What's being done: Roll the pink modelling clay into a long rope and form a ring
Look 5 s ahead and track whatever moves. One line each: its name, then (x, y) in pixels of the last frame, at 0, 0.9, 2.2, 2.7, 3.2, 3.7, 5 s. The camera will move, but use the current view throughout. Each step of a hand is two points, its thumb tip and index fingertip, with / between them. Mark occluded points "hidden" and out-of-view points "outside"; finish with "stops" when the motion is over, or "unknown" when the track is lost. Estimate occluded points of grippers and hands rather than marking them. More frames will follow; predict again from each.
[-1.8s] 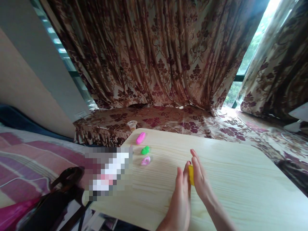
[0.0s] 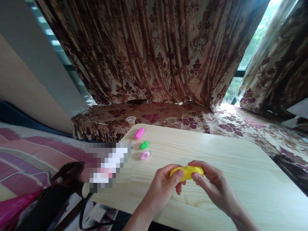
yellow modelling clay: (187, 172) (188, 174) (178, 175) (173, 178) (165, 179) (177, 179) (150, 130)
left hand: (183, 171)/(188, 172) (183, 175)/(185, 168) (185, 176)/(189, 173) (176, 162)/(183, 165) (162, 155)/(168, 170) unknown
right hand: (193, 176)/(189, 167) (193, 173)/(188, 171) (202, 171)/(193, 162) (193, 181)/(185, 177) (189, 184)/(182, 179) (178, 176)/(181, 152) (195, 169)/(191, 164)

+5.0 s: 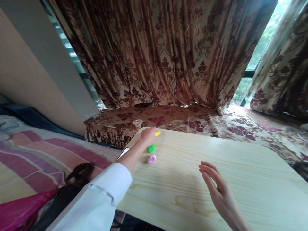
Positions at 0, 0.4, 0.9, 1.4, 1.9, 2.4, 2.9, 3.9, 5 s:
yellow modelling clay: (157, 133) (153, 139) stops
pale pink and white modelling clay: (152, 158) (152, 158) (192, 180) (198, 193) (196, 199) (197, 202) (200, 201) (190, 201) hidden
left hand: (160, 132)/(158, 128) (153, 148)/(150, 148) (190, 179)/(193, 178) (199, 191)/(204, 188) (194, 191)/(199, 192) (195, 192)/(199, 192) (197, 194)/(201, 187) (200, 197)/(198, 190) (193, 185)/(207, 176)
right hand: (204, 174)/(199, 169) (216, 184)/(211, 177) (202, 185)/(197, 173) (200, 196)/(194, 184) (198, 200)/(193, 187) (202, 197)/(196, 191) (208, 191)/(199, 191) (205, 193)/(199, 187) (201, 185)/(205, 164)

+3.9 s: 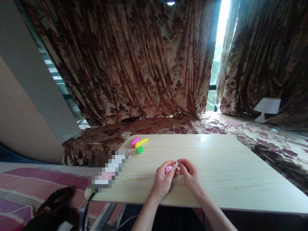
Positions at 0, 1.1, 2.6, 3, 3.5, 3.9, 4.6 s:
pale pink and white modelling clay: (169, 169) hidden (172, 172) (171, 176) (165, 181) (159, 185) (177, 172)
left hand: (176, 166)/(176, 164) (169, 157)/(180, 151) (161, 161)/(170, 151) (161, 160)/(169, 151) (152, 159)/(165, 148) (153, 156)/(163, 147) (175, 167)/(181, 161)
right hand: (180, 163)/(177, 162) (175, 155)/(177, 143) (167, 167)/(168, 150) (165, 170)/(165, 152) (155, 182)/(151, 162) (160, 183)/(158, 161) (178, 158)/(177, 146)

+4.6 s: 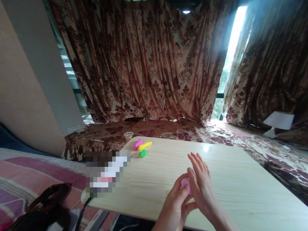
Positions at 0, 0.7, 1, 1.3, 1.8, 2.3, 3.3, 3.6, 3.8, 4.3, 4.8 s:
pale pink and white modelling clay: (186, 185) (186, 187) (176, 187) (178, 187) (180, 187) (182, 187) (183, 196) (185, 197) (185, 199) (184, 200) (181, 199)
left hand: (187, 180)/(192, 173) (189, 183)/(192, 181) (172, 169)/(180, 160) (166, 166)/(176, 157) (167, 170)/(178, 161) (179, 179)/(185, 170) (182, 193)/(185, 188) (181, 192)/(189, 191) (181, 193)/(186, 193) (186, 195)/(191, 198) (185, 193)/(193, 194)
right hand: (189, 170)/(188, 155) (193, 167)/(190, 159) (175, 185)/(177, 163) (168, 194)/(169, 168) (170, 190)/(170, 167) (183, 174)/(179, 159) (187, 208)/(183, 189) (186, 207)/(183, 197) (188, 205)/(183, 199) (186, 208)/(182, 201) (184, 208)/(181, 202)

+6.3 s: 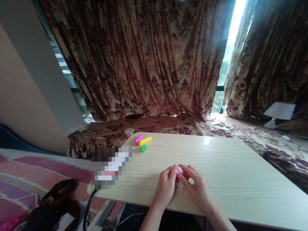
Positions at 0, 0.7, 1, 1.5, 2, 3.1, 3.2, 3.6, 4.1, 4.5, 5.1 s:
left hand: (177, 166)/(184, 172) (179, 169)/(183, 164) (176, 168)/(179, 163) (177, 169)/(179, 164) (180, 170)/(184, 169) (182, 172)/(185, 168) (182, 172)/(185, 168) (183, 173)/(187, 167) (180, 170)/(184, 166) (179, 171)/(179, 164) (183, 174)/(185, 169)
right hand: (181, 175)/(177, 167) (182, 173)/(178, 168) (180, 177)/(179, 164) (180, 176)/(177, 166) (181, 175)/(178, 171) (186, 171)/(181, 165) (186, 171)/(182, 165) (186, 171)/(181, 169) (185, 173)/(181, 167) (187, 170)/(183, 165) (186, 171)/(183, 174)

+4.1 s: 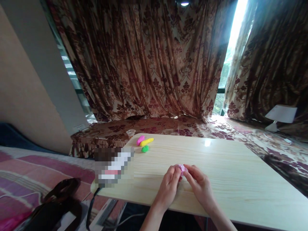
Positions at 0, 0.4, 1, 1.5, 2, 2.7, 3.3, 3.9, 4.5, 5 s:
pale pink and white modelling clay: (180, 169) (180, 170) (182, 172) (182, 170) (182, 176) (182, 174) (178, 171) stops
left hand: (180, 171)/(184, 166) (179, 171)/(180, 164) (184, 175)/(186, 170) (180, 171)/(182, 167) (181, 172)/(183, 172) (182, 174)/(182, 168) (178, 171)/(178, 166) (179, 171)/(180, 165) (179, 170)/(178, 163) (181, 171)/(185, 169)
right hand: (185, 174)/(182, 167) (188, 171)/(184, 165) (186, 171)/(184, 174) (184, 174)/(180, 169) (185, 173)/(182, 176) (185, 170)/(182, 175) (182, 173)/(178, 169) (183, 175)/(180, 174) (184, 174)/(179, 170) (184, 174)/(179, 171)

